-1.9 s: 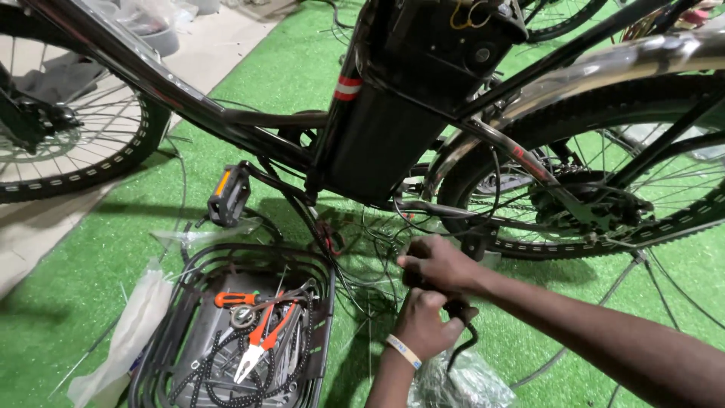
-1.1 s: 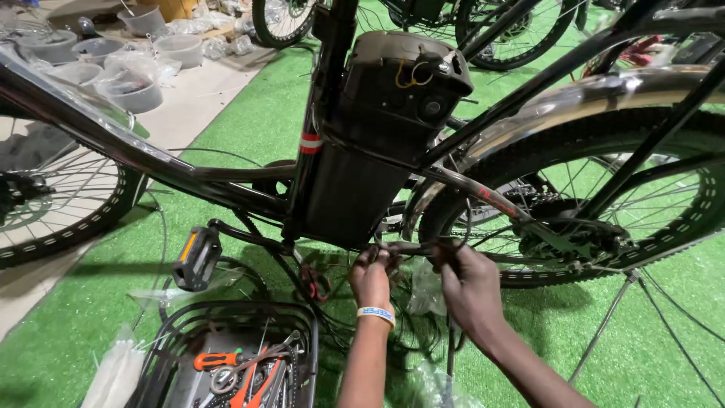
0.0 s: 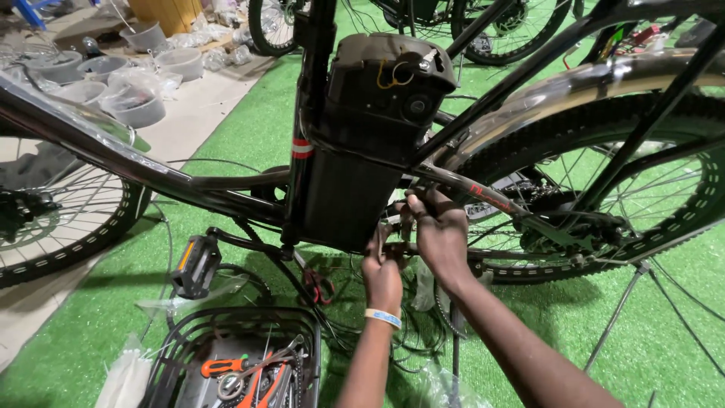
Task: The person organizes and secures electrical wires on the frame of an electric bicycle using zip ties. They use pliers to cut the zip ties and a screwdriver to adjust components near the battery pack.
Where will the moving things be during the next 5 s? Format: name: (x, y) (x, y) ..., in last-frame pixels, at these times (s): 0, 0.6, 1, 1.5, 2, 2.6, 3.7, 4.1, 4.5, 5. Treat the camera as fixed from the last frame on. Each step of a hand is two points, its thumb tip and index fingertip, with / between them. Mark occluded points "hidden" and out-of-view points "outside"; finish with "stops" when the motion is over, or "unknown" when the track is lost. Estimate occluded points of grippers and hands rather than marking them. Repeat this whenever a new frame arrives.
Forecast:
black spiral cable wrap strip: (408, 210) (411, 205) (402, 226) (416, 199) (406, 205) (417, 210) stops
left hand: (392, 251)/(389, 238) (415, 246)/(397, 220) (403, 267)/(384, 236) (345, 280)/(348, 278) (310, 265)/(308, 265) (370, 273)/(361, 267) (386, 272)/(374, 270) (387, 262)/(377, 256) stops
right hand: (406, 199)/(403, 192) (406, 218)/(414, 189) (409, 252)/(397, 241) (408, 203)/(409, 199) (411, 216)/(403, 195) (414, 222)/(400, 207) (414, 213)/(402, 206) (416, 216)/(404, 210) (417, 215)/(405, 208) (412, 211)/(398, 205)

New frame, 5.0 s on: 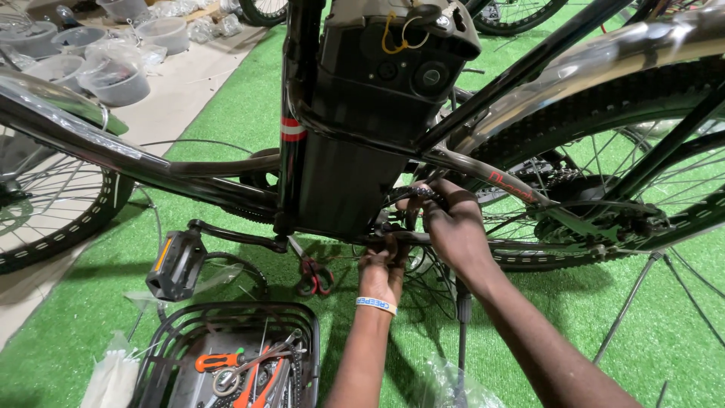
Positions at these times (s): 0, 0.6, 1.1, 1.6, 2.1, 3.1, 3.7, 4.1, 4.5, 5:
black spiral cable wrap strip: (418, 192) (418, 192) (417, 192) (419, 194) (421, 199) (415, 203) (395, 222) (389, 242) (387, 237) (416, 187)
right hand: (419, 195)/(404, 188) (417, 189)/(405, 189) (417, 189)/(405, 186) (413, 194)/(407, 191) (419, 198)/(415, 189) (423, 216)/(407, 206) (411, 227)/(420, 203) (402, 255)/(401, 229) (395, 250)/(386, 234) (411, 199)/(413, 184)

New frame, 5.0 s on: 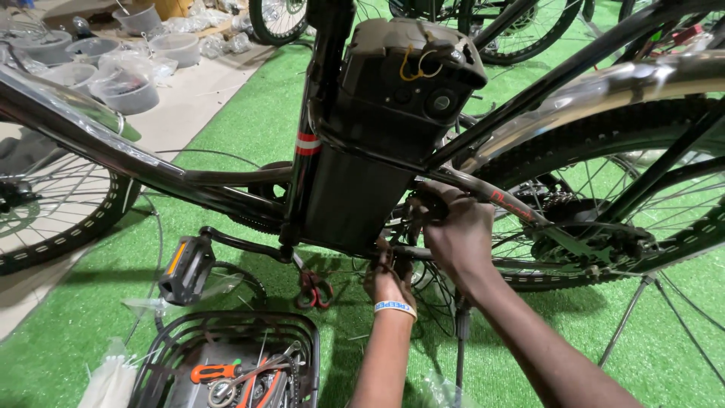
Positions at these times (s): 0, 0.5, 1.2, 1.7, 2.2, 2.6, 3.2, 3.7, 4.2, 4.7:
red-handled scissors: (310, 287) (310, 287) (310, 287) (303, 283) (339, 286) (370, 311) (420, 313) (414, 316) (412, 315) (404, 319)
black spiral cable wrap strip: (421, 202) (396, 252) (299, 347) (276, 353) (297, 338) (332, 308) (356, 296) (354, 292) (357, 292) (353, 287)
left hand: (383, 250)/(387, 253) (375, 264)/(362, 265) (276, 348)/(282, 367) (243, 383)/(253, 375) (264, 360)/(277, 353) (307, 325)/(317, 324) (343, 307)/(356, 308) stops
right hand: (418, 212)/(420, 198) (398, 263)/(397, 249) (306, 310)/(302, 306) (300, 294)/(318, 287) (347, 296)/(355, 295) (384, 337)/(385, 328) (405, 351)/(409, 343) (400, 353)/(402, 343) (399, 356)/(401, 344) (390, 356)/(394, 351)

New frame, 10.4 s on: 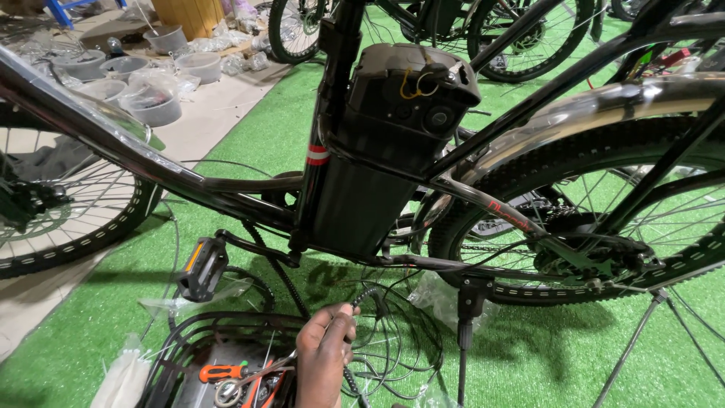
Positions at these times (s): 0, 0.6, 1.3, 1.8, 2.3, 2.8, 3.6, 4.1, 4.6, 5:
red-handled scissors: hidden hidden (381, 388) (388, 377) (391, 367) (395, 367) (387, 374) (389, 404) (373, 402) (356, 400)
black spiral cable wrap strip: (368, 291) (364, 292) (341, 291) (370, 302) (374, 315) (377, 331) (364, 324) (374, 335) stops
black wrapped wiring harness: (282, 274) (282, 274) (282, 274) (282, 274) (282, 274) (282, 274) (282, 274) (282, 274) (282, 274) (269, 265)
left hand: (348, 317)/(356, 312) (341, 314)/(352, 311) (330, 313)/(340, 306) (353, 319)/(360, 303) (368, 326)/(369, 318) (376, 335)/(378, 331) (351, 337)/(359, 325) (341, 320)/(349, 305) (354, 298)/(351, 291) (324, 286)/(323, 272)

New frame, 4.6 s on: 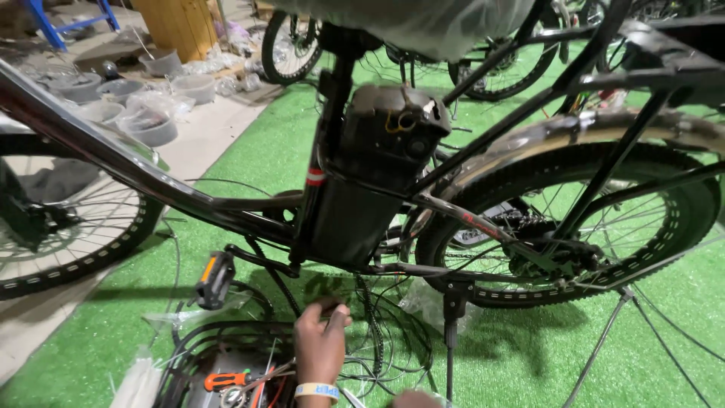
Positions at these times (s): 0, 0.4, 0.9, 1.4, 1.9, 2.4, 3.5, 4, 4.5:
red-handled scissors: (363, 406) (346, 403) (315, 398) (315, 398) (315, 398) (315, 398) (315, 398) (315, 398) hidden
black wrapped wiring harness: (279, 283) (263, 282) (273, 294) (299, 293) (284, 295) (294, 284) (292, 285) (288, 303) (289, 284)
left hand: (342, 309)/(340, 303) (315, 300)/(314, 287) (253, 305)/(248, 304) (317, 317)/(317, 314) (316, 347)/(315, 348) (326, 336)/(320, 336) (315, 346)/(323, 344) (312, 345)/(314, 340) (325, 332)/(325, 328)

